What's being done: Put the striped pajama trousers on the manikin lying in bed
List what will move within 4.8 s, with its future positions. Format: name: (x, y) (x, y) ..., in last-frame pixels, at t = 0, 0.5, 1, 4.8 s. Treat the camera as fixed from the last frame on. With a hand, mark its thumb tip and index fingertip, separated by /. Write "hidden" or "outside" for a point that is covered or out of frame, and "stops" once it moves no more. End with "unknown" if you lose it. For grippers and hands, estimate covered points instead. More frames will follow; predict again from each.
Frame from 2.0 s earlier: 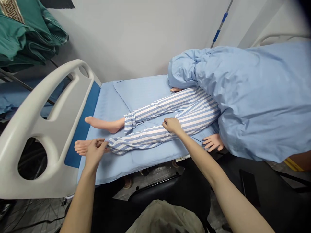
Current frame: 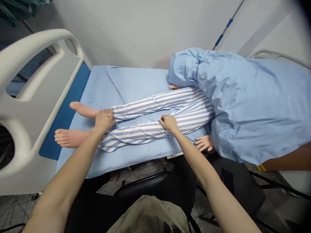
left hand: (116, 119)/(117, 113) (118, 119)/(116, 113) (120, 133)/(121, 130) unknown

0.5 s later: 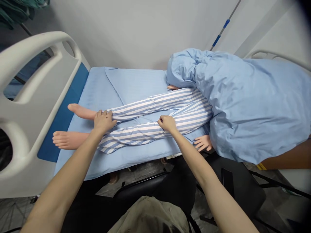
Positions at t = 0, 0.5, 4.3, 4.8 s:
left hand: (116, 120)/(113, 114) (117, 134)/(118, 131) unknown

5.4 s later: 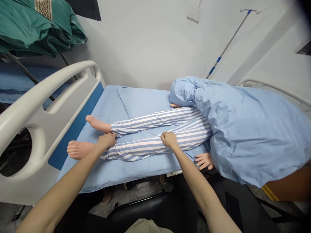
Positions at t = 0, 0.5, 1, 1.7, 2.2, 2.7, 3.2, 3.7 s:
left hand: (116, 139)/(117, 137) (107, 165)/(103, 160) (107, 161)/(103, 164) (105, 162)/(104, 163) (95, 147)/(93, 142) (118, 147)/(121, 145) (124, 140)/(123, 143) (123, 140)/(122, 143)

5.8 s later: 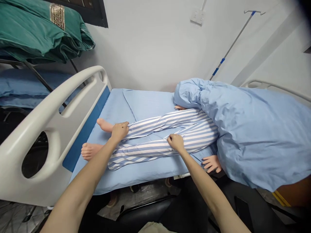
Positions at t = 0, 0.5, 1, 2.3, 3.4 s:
right hand: (170, 138)/(170, 140) (170, 137)/(169, 140) (163, 130)/(163, 130) (136, 118)/(137, 122) (156, 110)/(159, 113)

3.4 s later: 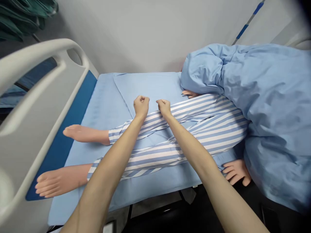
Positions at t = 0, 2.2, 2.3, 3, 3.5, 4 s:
left hand: (146, 102)/(146, 104) (180, 98)/(177, 103) (173, 100)/(170, 105) (132, 115)/(127, 120) (142, 105)/(137, 112) (153, 102)/(148, 108)

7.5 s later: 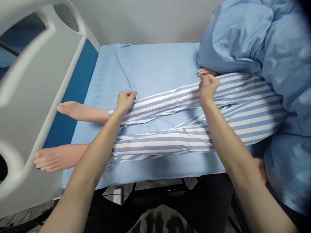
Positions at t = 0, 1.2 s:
left hand: (135, 90)/(133, 97) (189, 80)/(185, 86)
right hand: (198, 70)/(201, 82) (196, 69)/(195, 79)

